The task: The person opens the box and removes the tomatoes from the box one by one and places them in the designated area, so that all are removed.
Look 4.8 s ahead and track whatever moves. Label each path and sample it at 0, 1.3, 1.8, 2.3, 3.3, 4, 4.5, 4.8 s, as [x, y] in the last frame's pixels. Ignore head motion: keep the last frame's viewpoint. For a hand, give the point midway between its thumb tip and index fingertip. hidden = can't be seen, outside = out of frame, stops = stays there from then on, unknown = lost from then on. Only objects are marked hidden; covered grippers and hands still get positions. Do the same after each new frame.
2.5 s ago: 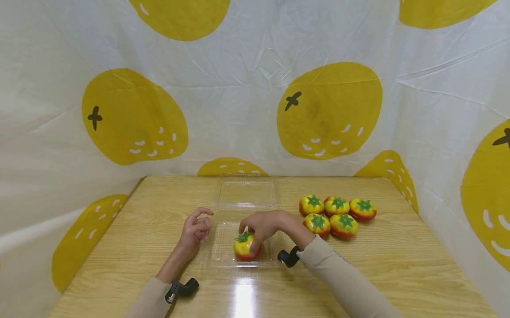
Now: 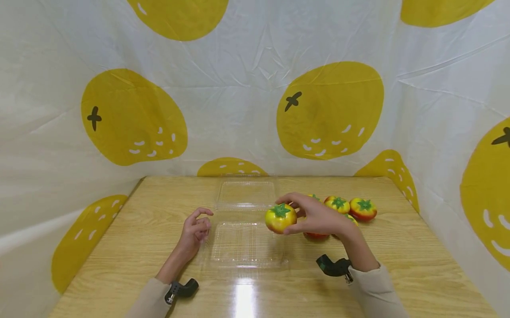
yellow-red tomato with green top: [280, 218] [310, 215] [317, 213] [324, 212] [339, 209] [350, 207] [358, 208] [361, 208]
right hand: [284, 218] [316, 215] [323, 213] [330, 211] [345, 209] [357, 207] [365, 207] [368, 207]

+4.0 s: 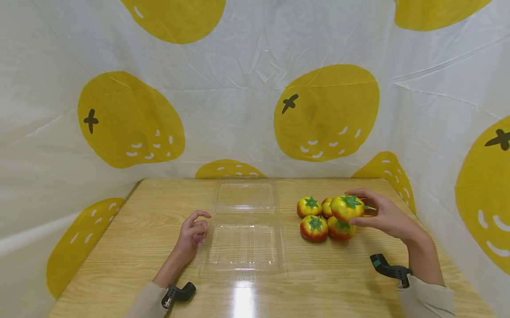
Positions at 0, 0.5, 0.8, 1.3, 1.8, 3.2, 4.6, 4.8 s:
yellow-red tomato with green top: [347, 208] [355, 209] [358, 210] [363, 210] [370, 212] [380, 222] [375, 231] [373, 230]
right hand: [355, 208] [362, 208] [365, 208] [368, 209] [376, 211] [387, 221] [382, 230] [381, 230]

